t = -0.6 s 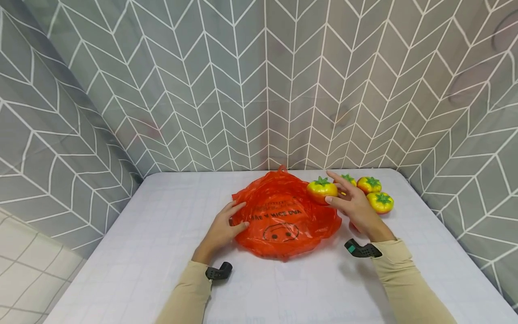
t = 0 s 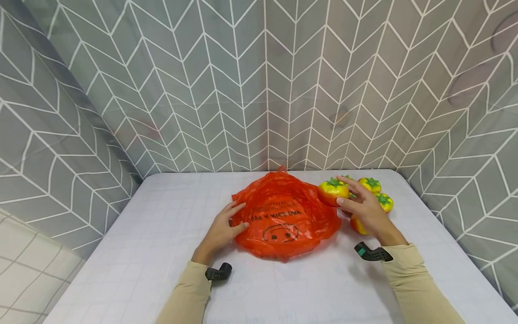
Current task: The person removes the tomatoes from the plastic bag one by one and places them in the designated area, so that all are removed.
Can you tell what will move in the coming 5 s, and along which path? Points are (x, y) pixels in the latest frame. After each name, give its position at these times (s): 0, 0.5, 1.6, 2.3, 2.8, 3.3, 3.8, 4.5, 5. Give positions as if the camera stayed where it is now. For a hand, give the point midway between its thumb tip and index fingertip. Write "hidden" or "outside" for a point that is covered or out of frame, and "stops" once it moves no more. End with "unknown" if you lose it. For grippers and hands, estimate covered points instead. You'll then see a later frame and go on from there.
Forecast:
yellow-red tomato: (333, 192) (339, 192) (362, 196) (382, 200) (390, 206) (395, 212) (397, 215) (396, 222) (395, 224)
right hand: (336, 189) (342, 189) (366, 193) (388, 200) (397, 207) (403, 212) (405, 215) (402, 224) (401, 225)

